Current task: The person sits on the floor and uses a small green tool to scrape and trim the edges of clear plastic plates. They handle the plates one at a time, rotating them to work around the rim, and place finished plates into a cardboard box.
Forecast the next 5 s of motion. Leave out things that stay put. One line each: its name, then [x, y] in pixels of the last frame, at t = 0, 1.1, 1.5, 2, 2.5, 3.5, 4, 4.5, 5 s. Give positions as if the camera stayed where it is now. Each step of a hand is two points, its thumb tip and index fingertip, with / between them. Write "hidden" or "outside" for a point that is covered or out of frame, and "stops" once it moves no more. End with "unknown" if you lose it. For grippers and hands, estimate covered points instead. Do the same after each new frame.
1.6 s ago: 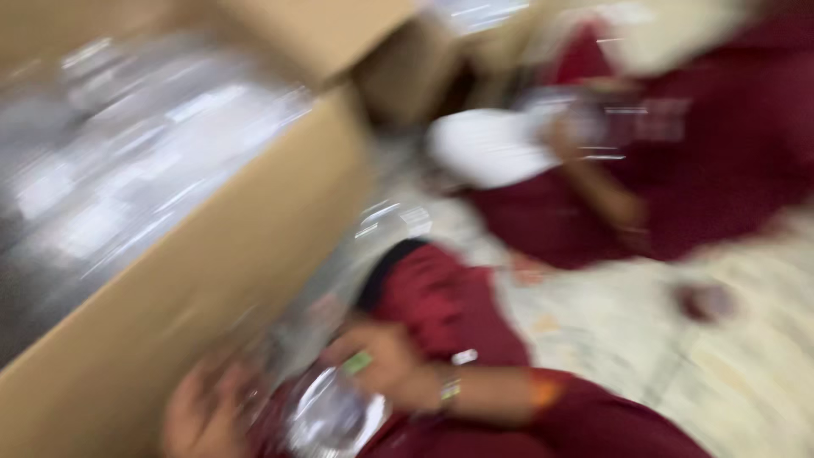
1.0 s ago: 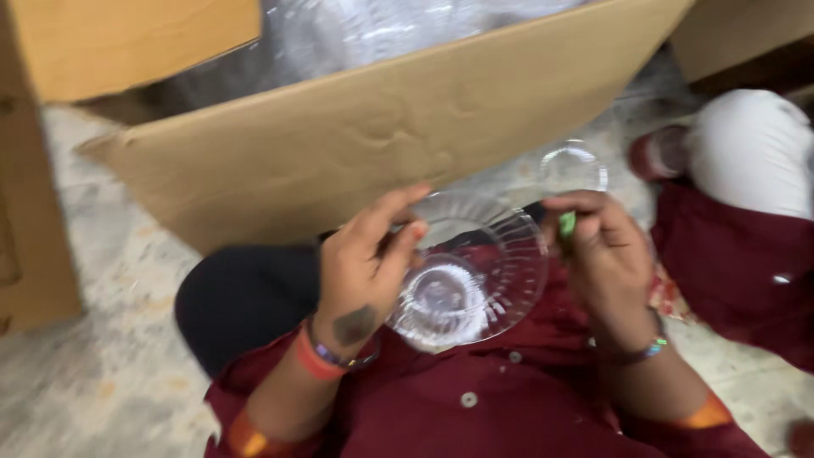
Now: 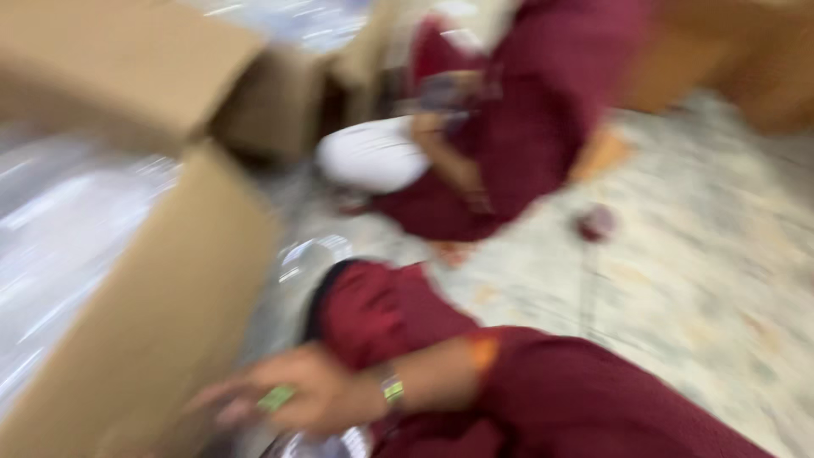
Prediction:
small green cutter: [275, 398] [511, 230] [510, 252] [336, 375] [330, 382] [280, 388] [295, 406] [215, 349] [216, 369]
clear plastic plate: hidden [449, 238] [508, 312] hidden hidden hidden hidden hidden hidden
clear plastic plate: hidden hidden hidden [322, 440] [327, 437] outside outside outside outside
small clear plastic bowl: [324, 445] [324, 445] [324, 445] [319, 455] [314, 455] outside stops
right hand: [245, 404]/[223, 391] [477, 239]/[475, 235] [491, 258]/[495, 242] [332, 383]/[313, 372] [324, 399]/[298, 398] [239, 376]/[197, 356] [248, 405]/[211, 357] [211, 344]/[193, 333] [226, 383]/[185, 411]

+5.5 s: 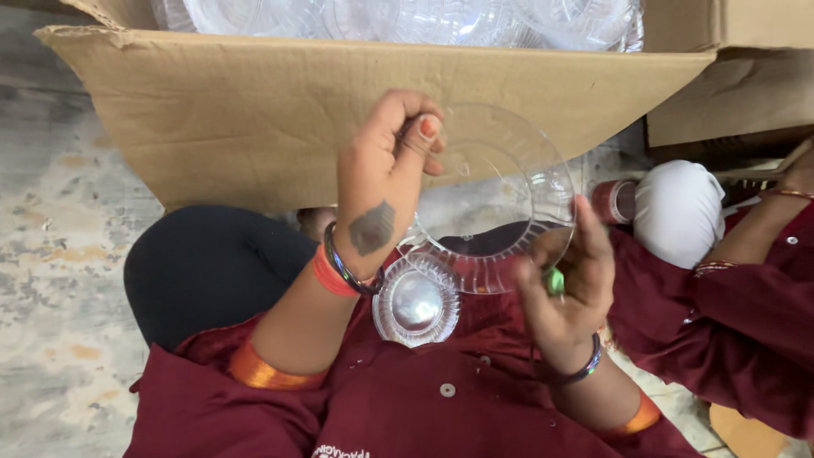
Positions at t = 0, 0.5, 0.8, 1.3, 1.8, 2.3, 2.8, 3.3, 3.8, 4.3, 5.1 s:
small green cutter: [555, 281] [589, 296] [589, 238] [578, 241] [600, 245] [576, 256] [557, 263] [574, 280] [593, 230] [584, 228] [568, 225]
clear plastic plate: [483, 198] [491, 251] [498, 265] [488, 332] [479, 317] [447, 304] [427, 243] [505, 225] [503, 253] [496, 325] [474, 297]
left hand: [430, 109]/[437, 108] [503, 203]/[530, 178] [505, 202]/[500, 184] [531, 275]/[516, 247] [523, 259]/[505, 235] [468, 210]/[464, 193] [404, 139]/[404, 133] [459, 164]/[490, 128] [501, 187]/[492, 157] [533, 278]/[516, 233] [478, 208]/[479, 182]
right hand: [534, 268]/[595, 205] [550, 254]/[576, 209] [621, 247]/[586, 202] [556, 269]/[552, 255] [567, 300]/[560, 302] [532, 257]/[514, 249] [508, 289]/[513, 276] [531, 251]/[578, 202] [611, 246]/[585, 189] [557, 248]/[557, 244] [558, 258]/[563, 262]

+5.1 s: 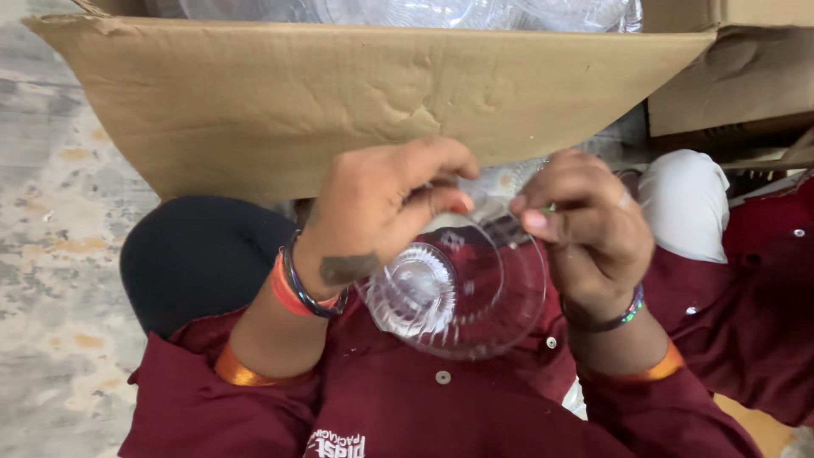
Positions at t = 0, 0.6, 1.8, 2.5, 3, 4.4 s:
small green cutter: [549, 209] hidden [537, 177] [534, 244] [594, 211] [534, 200]
clear plastic plate: [455, 282] [428, 202] [448, 232] [454, 145] [477, 152] [435, 260]
left hand: [459, 193]/[459, 167] [407, 120]/[397, 103] [469, 158]/[467, 136] [389, 82]/[382, 70] [411, 106]/[408, 74] [447, 165]/[458, 161]
right hand: [540, 243]/[543, 246] [536, 255]/[551, 251] [541, 185]/[542, 165] [521, 245]/[557, 197] [551, 188]/[574, 143] [506, 210]/[491, 205]

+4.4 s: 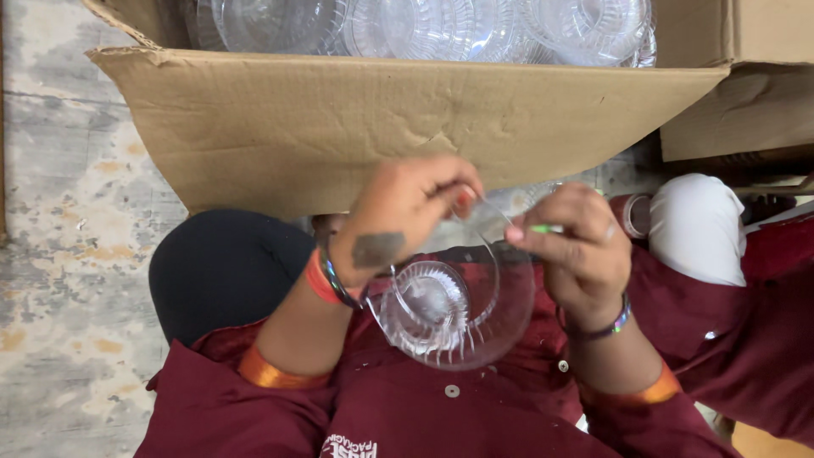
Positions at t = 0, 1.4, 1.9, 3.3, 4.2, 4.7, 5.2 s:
small green cutter: [546, 229] hidden [559, 326] [607, 286] [587, 337] [590, 360] [545, 319]
clear plastic plate: [448, 282] [544, 209] hidden hidden hidden hidden hidden
clear plastic plate: hidden hidden hidden [512, 260] [492, 379] [488, 380] [479, 370]
left hand: [462, 192]/[473, 188] [554, 204]/[540, 181] [504, 246]/[489, 211] [469, 194]/[483, 169] [513, 323]/[541, 305] [508, 323]/[532, 304] [504, 307]/[524, 301]

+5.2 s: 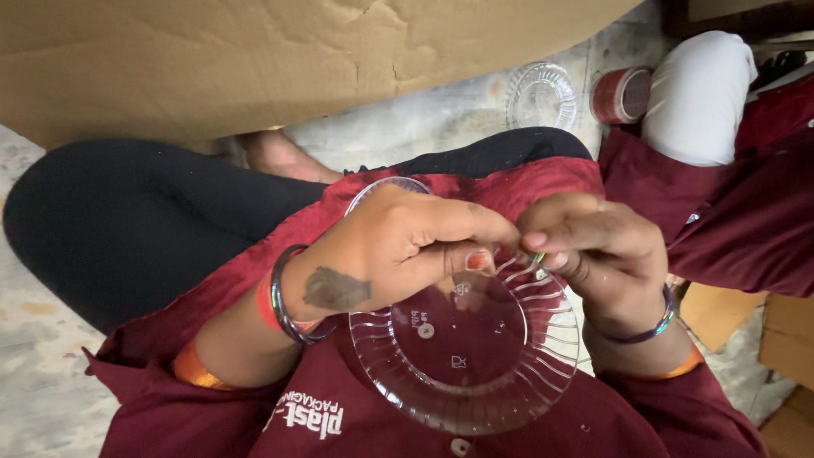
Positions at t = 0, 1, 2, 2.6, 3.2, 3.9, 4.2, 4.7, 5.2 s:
small green cutter: [538, 260] [569, 277] [574, 308] [562, 277] [615, 241] [634, 278] [579, 271] [578, 293] [577, 313]
left hand: [491, 259]/[514, 246] [490, 262]/[511, 251] [488, 260]/[513, 249] [488, 269]/[509, 251] [485, 252]/[507, 231] [481, 264]/[507, 248] [482, 269]/[506, 251] [479, 262]/[501, 248] [472, 252]/[495, 237]
right hand: [548, 262]/[540, 245] [596, 261]/[584, 242] [607, 348]/[597, 353] [572, 297]/[566, 273] [576, 274]/[571, 271] [570, 339]/[576, 311] [600, 268]/[600, 275] [601, 295]/[608, 296] [568, 327]/[589, 329]

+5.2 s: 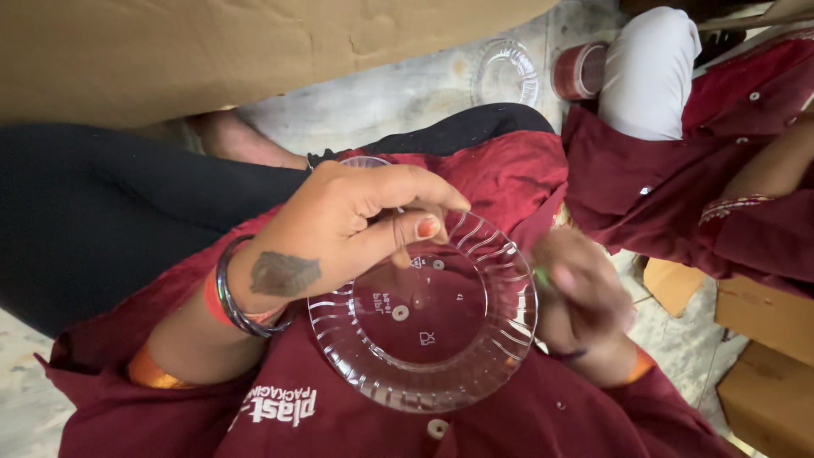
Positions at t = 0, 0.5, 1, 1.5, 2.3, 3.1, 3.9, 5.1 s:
small green cutter: [543, 277] [544, 326] [521, 244] [501, 241] [515, 243] [510, 259] [515, 288] [462, 231]
clear plastic plate: [422, 307] [424, 285] [430, 279] [471, 284] [470, 283] [472, 290] [456, 285] [440, 283]
left hand: [436, 221]/[459, 204] [416, 194]/[434, 171] [443, 219]/[435, 210] [474, 239]/[481, 229] [471, 239]/[480, 235] [472, 248]/[485, 245] [453, 239]/[463, 235] [452, 223]/[448, 214]
right hand: [536, 293]/[554, 291] [533, 322]/[552, 313] [490, 246]/[493, 224] [511, 236]/[496, 233] [534, 231]/[516, 237] [521, 247]/[521, 252] [524, 275]/[519, 281] [468, 232]/[460, 215]

